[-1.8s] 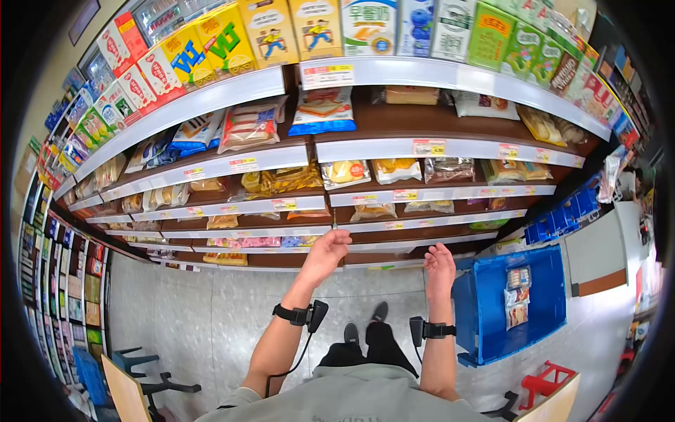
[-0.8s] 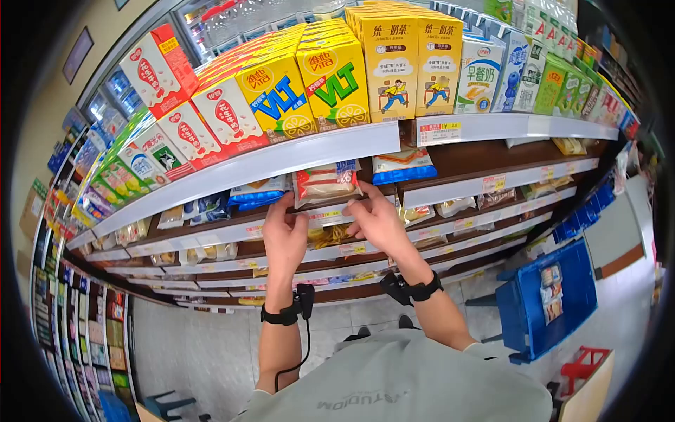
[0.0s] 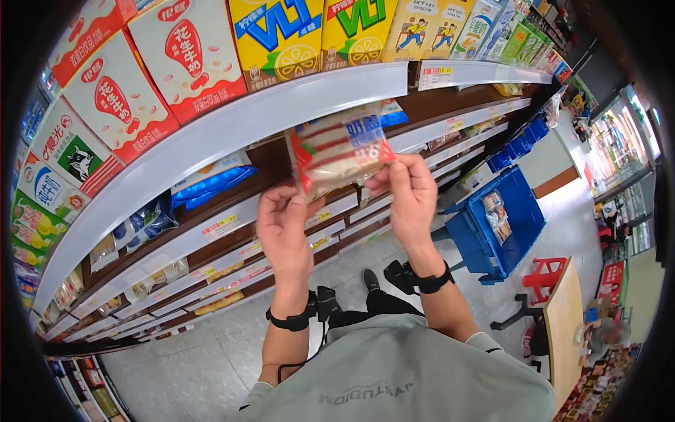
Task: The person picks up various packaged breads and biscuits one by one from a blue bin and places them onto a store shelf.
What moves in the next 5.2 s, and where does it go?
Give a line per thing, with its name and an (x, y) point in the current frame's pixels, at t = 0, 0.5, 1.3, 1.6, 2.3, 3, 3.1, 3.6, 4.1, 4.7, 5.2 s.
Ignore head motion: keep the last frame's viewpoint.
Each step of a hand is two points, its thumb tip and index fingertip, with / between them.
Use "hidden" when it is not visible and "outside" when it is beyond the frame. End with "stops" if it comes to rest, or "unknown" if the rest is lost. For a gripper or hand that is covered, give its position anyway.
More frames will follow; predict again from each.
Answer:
clear red-striped toast packet: (341, 151) (424, 202) (547, 231) (545, 216) (529, 205) (489, 220) (484, 222) (479, 217) stops
left hand: (300, 198)/(297, 186) (400, 220)/(389, 193) (547, 234)/(535, 216) (543, 214)/(536, 203) (528, 196)/(525, 192) (492, 212)/(484, 215) (486, 213)/(478, 215) (477, 210)/(470, 210) (477, 208)/(468, 208) (484, 213)/(479, 213) (506, 228)/(502, 227)
right hand: (396, 162)/(384, 161) (481, 223)/(464, 221) (551, 251)/(546, 251) (550, 234)/(546, 235) (538, 222)/(531, 222) (498, 226)/(487, 225) (493, 226)/(483, 227) (483, 226)/(480, 225) (483, 222)/(481, 219) (484, 223)/(481, 226) (501, 217)/(497, 216)

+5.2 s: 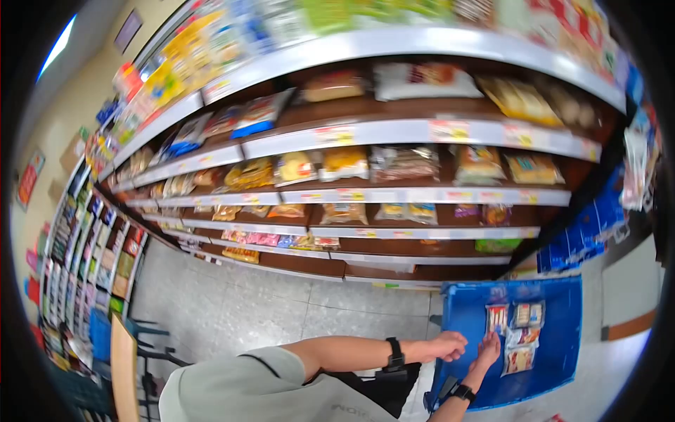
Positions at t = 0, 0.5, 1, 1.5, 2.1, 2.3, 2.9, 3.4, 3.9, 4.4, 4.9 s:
white and blue toast packet: (193, 138) (193, 138) (193, 138) (193, 138) (192, 143) (191, 142) (178, 160) (175, 205) (207, 283) (286, 342) outside
left hand: (464, 347)/(467, 344) (249, 306)/(255, 304) (204, 225)/(210, 220) (167, 159)/(165, 150) (172, 149)/(172, 142) (171, 151)/(171, 144) (158, 173)/(157, 168) (154, 225)/(154, 207) (184, 284)/(200, 272) (259, 339)/(278, 328) outside/(429, 417)
right hand: (494, 335)/(494, 331) (348, 299)/(349, 293) (249, 225)/(250, 219) (188, 158)/(197, 143) (184, 154)/(201, 146) (184, 153)/(198, 144) (185, 159)/(186, 161) (181, 198)/(180, 195) (214, 285)/(222, 281) (302, 356)/(305, 344) outside

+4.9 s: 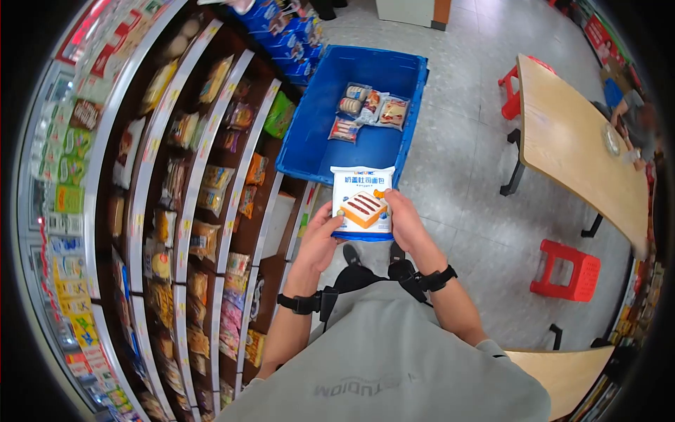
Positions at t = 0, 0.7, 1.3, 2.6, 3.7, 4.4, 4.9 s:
white and blue toast packet: (363, 203) (362, 139) (376, 140) (374, 128) (368, 137) stops
left hand: (341, 217)/(342, 200) (351, 140)/(355, 140) (369, 135)/(372, 131) (365, 141)/(369, 134) (315, 205)/(308, 192) (282, 362)/(273, 358) (203, 384)/(198, 382)
right hand: (385, 191)/(373, 190) (367, 139)/(373, 142) (380, 149)/(378, 152) (373, 148)/(369, 151) (354, 143)/(353, 147) (247, 273)/(249, 270) (170, 345)/(169, 343)

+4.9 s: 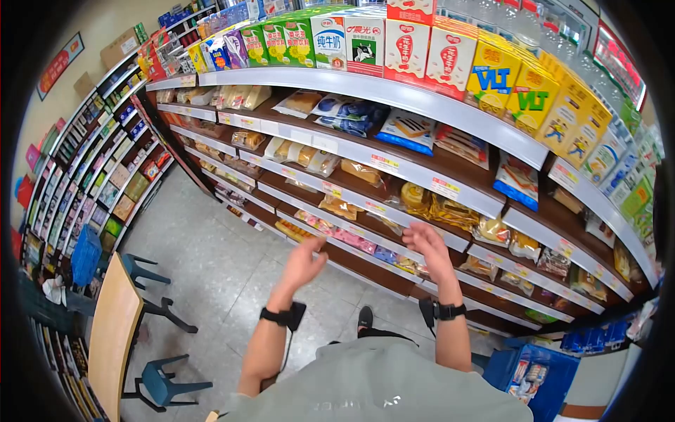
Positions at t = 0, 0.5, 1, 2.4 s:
blueberry milk bread packet: (346, 113) (346, 113) (338, 113) (473, 306)
left hand: (326, 256)/(324, 240) (315, 122)/(313, 103) (321, 120)/(320, 105) (444, 326)/(458, 280)
right hand: (415, 235)/(411, 224) (380, 132)/(382, 119) (354, 108)/(368, 109) (450, 361)/(478, 346)

